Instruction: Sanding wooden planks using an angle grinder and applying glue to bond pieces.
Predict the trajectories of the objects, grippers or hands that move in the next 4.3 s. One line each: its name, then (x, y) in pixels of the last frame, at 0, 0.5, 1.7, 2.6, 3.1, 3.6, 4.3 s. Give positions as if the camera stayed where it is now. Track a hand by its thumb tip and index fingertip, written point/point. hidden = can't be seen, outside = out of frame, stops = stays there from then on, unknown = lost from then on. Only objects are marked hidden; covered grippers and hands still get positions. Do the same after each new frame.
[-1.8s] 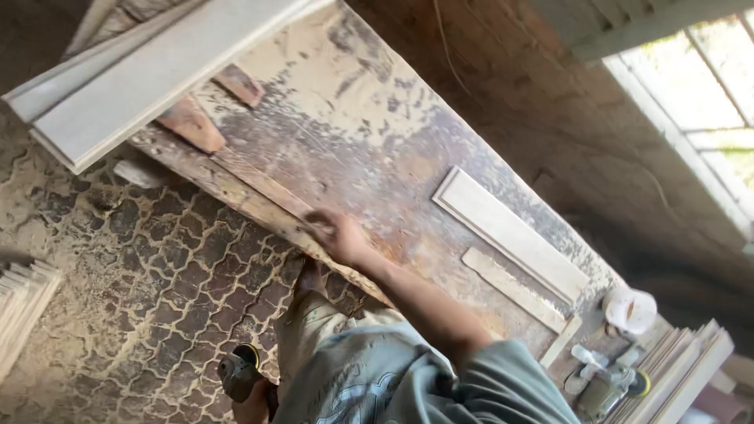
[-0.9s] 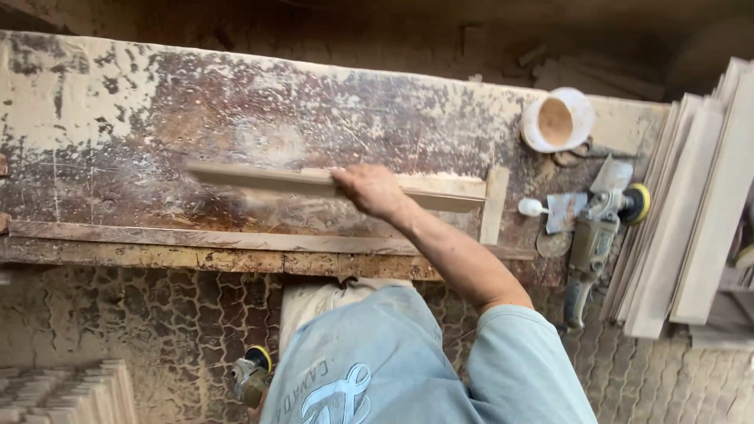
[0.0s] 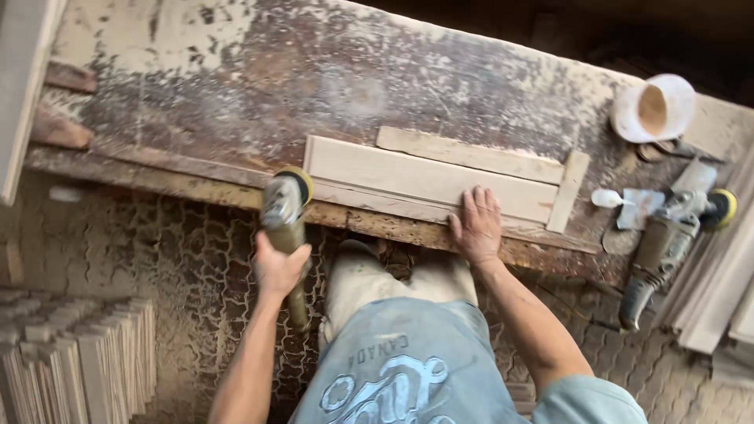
angle grinder with yellow sanding pad: (285, 224) (350, 199) (446, 197) (520, 230) (333, 202) (509, 235) (258, 281)
pale wooden plank: (430, 180) (452, 173) (451, 179) (433, 178) (441, 175) (434, 176) (424, 182)
left hand: (316, 248)/(284, 234) (377, 227)/(335, 201) (459, 232)/(418, 198) (506, 268)/(493, 238) (360, 226)/(320, 207) (499, 272)/(483, 243) (287, 290)/(262, 287)
right hand: (449, 216)/(464, 191) (469, 229)/(474, 215) (531, 223)/(536, 227) (551, 206)/(554, 214) (544, 200)/(552, 210) (547, 207)/(556, 215) (389, 167)/(398, 142)

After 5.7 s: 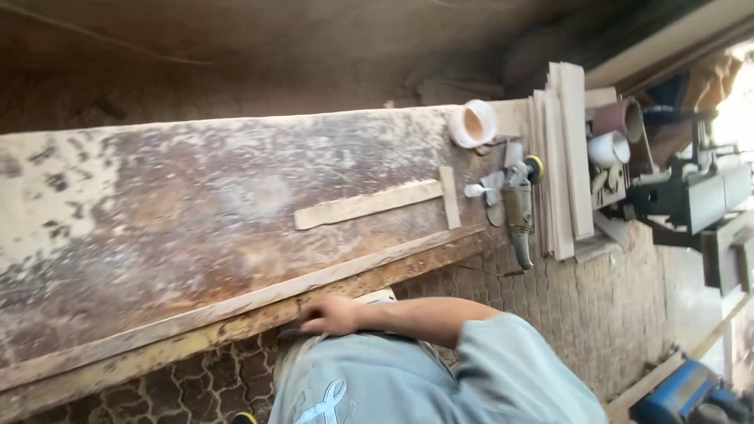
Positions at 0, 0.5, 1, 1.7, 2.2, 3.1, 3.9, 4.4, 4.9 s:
angle grinder with yellow sanding pad: hidden hidden hidden outside outside (319, 294) (367, 270) (416, 260) (364, 289)
pale wooden plank: (575, 151) (575, 151) (595, 159) (418, 215) (345, 253) (365, 251) (363, 253) (347, 254) (355, 255)
right hand: (306, 332)/(303, 324) (553, 230)/(576, 226) (586, 222)/(612, 208) (513, 270)/(491, 230) (432, 260)/(412, 227) (452, 272)/(453, 252) (461, 251)/(462, 241) (473, 245)/(471, 238) (452, 233)/(454, 216)

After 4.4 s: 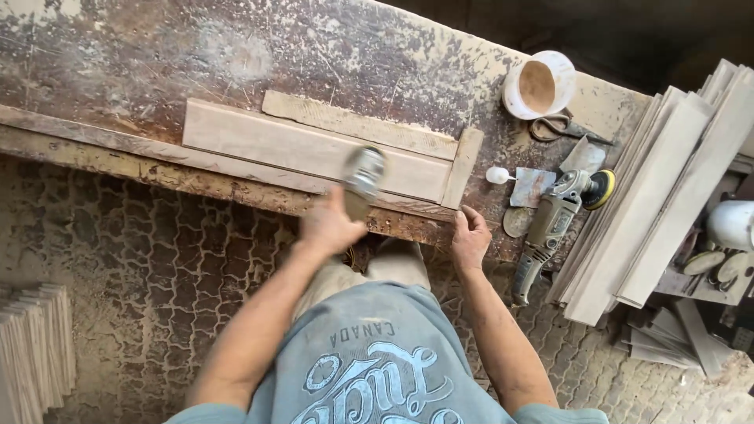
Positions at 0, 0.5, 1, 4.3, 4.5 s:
angle grinder with yellow sanding pad: (360, 188) (296, 190) (280, 170) hidden (249, 278)
pale wooden plank: (316, 153) (332, 161) (319, 146) hidden hidden
pale wooden plank: (639, 206) (639, 206) (639, 206) (688, 184) (697, 190)
left hand: (357, 226)/(335, 197) (305, 228)/(280, 206) (296, 209)/(266, 185) unknown
right hand: (460, 211)/(465, 204) (446, 188)/(460, 170) (443, 173)/(448, 163) (585, 248)/(643, 257) (607, 255)/(655, 254)

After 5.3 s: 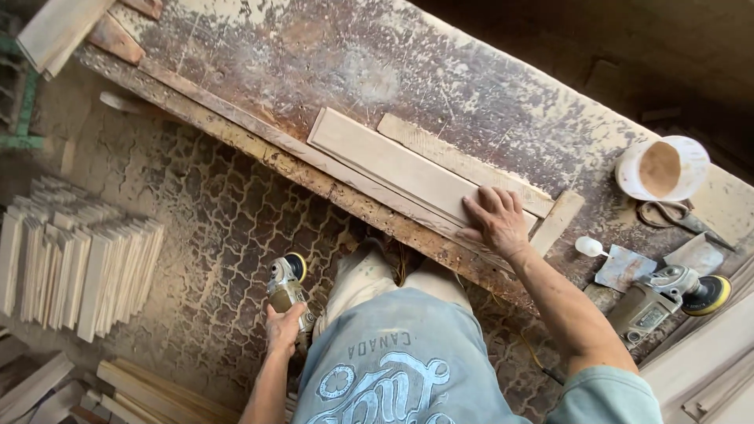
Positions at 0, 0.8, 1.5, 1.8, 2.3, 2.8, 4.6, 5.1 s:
angle grinder with yellow sanding pad: (286, 292) (315, 181) (518, 248) (381, 193) (456, 229) (384, 208) hidden hidden
pale wooden plank: (422, 179) (421, 197) (424, 186) (427, 192) (413, 181) (423, 189) (70, 29) hidden
left hand: (301, 305)/(289, 305) (336, 203)/(310, 186) (502, 282)/(491, 251) (394, 227)/(367, 199) (448, 269)/(434, 237) (380, 245)/(363, 222) unknown
right hand: (457, 237)/(465, 194) (493, 258)/(502, 240) (532, 285)/(540, 275) (528, 242)/(539, 231) (527, 226)/(531, 223) (540, 223)/(544, 221) (109, 52)/(109, 48) (458, 192)/(470, 179)

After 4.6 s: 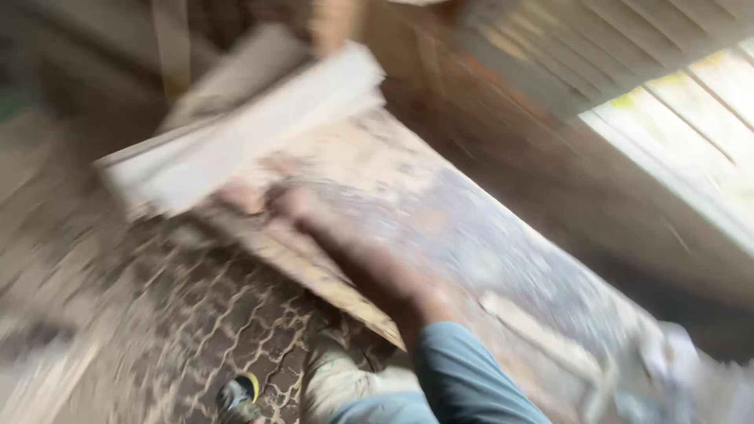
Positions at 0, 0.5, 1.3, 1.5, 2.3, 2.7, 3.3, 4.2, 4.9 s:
angle grinder with yellow sanding pad: hidden hidden (399, 413) outside (478, 378) (485, 335) (532, 360) (499, 321) (570, 393)
pale wooden plank: outside outside outside (691, 403) (588, 364) (596, 366) (595, 370) (573, 359) (554, 342)
right hand: (286, 161)/(297, 163) (599, 404)/(607, 393) outside outside (590, 415)/(598, 386) (593, 411)/(600, 389) outside/(609, 423) (603, 404)/(608, 395) (602, 389)/(605, 386)

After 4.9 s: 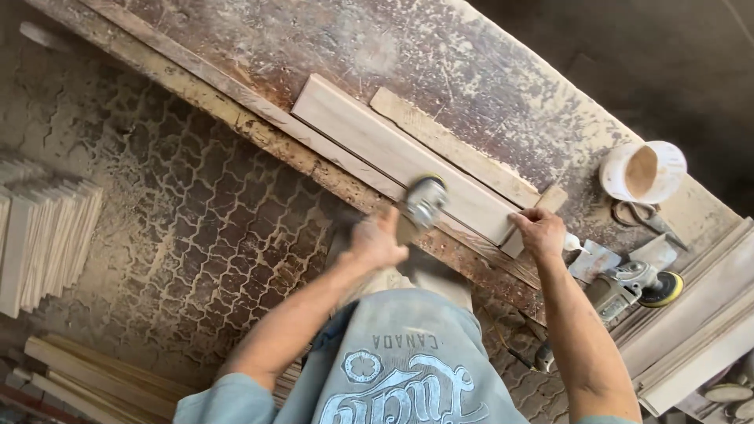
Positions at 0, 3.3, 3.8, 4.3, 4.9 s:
angle grinder with yellow sanding pad: (418, 212) hidden hidden (296, 237) (271, 252)
pale wooden plank: (703, 359) (703, 359) (703, 359) (703, 359) outside
right hand: (509, 221)/(518, 219) (320, 163)/(330, 147) (683, 342)/(723, 370) outside (699, 326)/(752, 352)

